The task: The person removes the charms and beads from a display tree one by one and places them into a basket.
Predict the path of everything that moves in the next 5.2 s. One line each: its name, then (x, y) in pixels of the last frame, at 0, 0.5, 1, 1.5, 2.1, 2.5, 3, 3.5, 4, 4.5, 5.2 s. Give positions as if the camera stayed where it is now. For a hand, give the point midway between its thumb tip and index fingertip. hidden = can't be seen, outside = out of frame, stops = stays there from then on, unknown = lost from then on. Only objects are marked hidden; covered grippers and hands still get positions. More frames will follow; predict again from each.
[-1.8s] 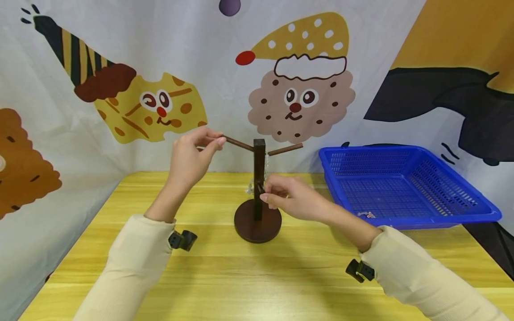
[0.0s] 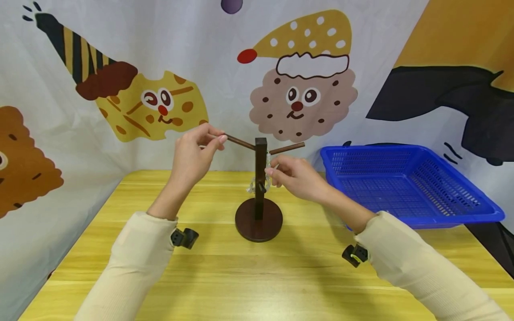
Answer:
white beaded charm bracelet: (268, 169) (269, 169) (269, 167) (273, 165) (280, 164) (285, 162) (290, 160) (295, 159) (300, 157) (306, 155) (331, 172)
right hand: (269, 174) (269, 172) (274, 173) (281, 175) (291, 174) (296, 173) (302, 170) (307, 168) (312, 166) (319, 161) (340, 163)

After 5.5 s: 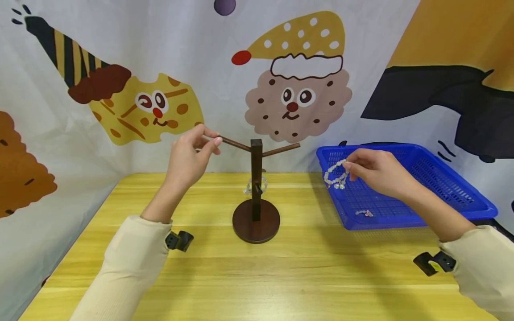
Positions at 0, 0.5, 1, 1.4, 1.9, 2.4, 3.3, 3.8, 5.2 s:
white beaded charm bracelet: (336, 174) (351, 181) (359, 194) (359, 198) (364, 213) stops
left hand: (220, 139) (220, 139) (220, 139) (220, 139) (220, 139) (220, 139) (220, 139) (221, 139) (232, 158)
right hand: (346, 168) (361, 176) (368, 190) (367, 194) (361, 191) (347, 187) (317, 175) (305, 160) (299, 150)

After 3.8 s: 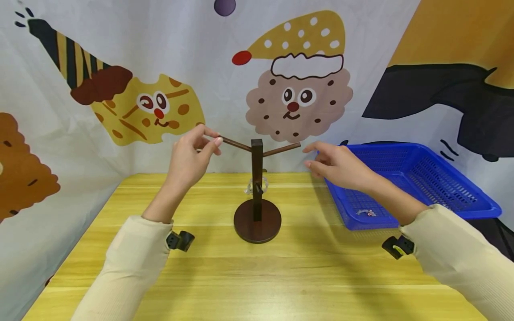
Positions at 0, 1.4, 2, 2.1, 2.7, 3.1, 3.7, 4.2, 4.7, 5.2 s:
left hand: (221, 139) (232, 158) (261, 194) (263, 195) (267, 194) (267, 194) (264, 193) (252, 192) (250, 190) (241, 186)
right hand: (305, 159) (299, 150) (300, 151) (300, 152) (300, 152) (301, 152) (305, 156) (305, 167) (305, 170) (298, 179)

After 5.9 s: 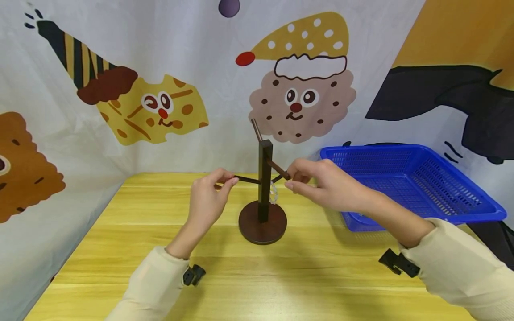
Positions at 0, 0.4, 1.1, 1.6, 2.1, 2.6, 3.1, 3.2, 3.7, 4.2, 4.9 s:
pale beaded charm bracelet: (273, 193) (273, 193) (273, 193) (273, 193) (273, 193) (273, 193) (272, 197) (273, 198) (274, 197) (277, 197) (284, 192)
right hand: (290, 186) (284, 190) (276, 193) (278, 192) (283, 199) (280, 203) (274, 204) (274, 204) (276, 203) (278, 200) (287, 195)

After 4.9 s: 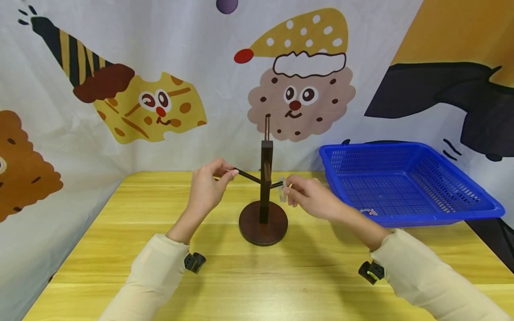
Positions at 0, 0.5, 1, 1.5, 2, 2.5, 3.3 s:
pale beaded charm bracelet: (284, 191) (291, 188) (298, 187) (306, 184) (318, 185) (338, 187) (365, 192)
right hand: (286, 194) (294, 191) (301, 190) (310, 188) (324, 189) (346, 186) (372, 187)

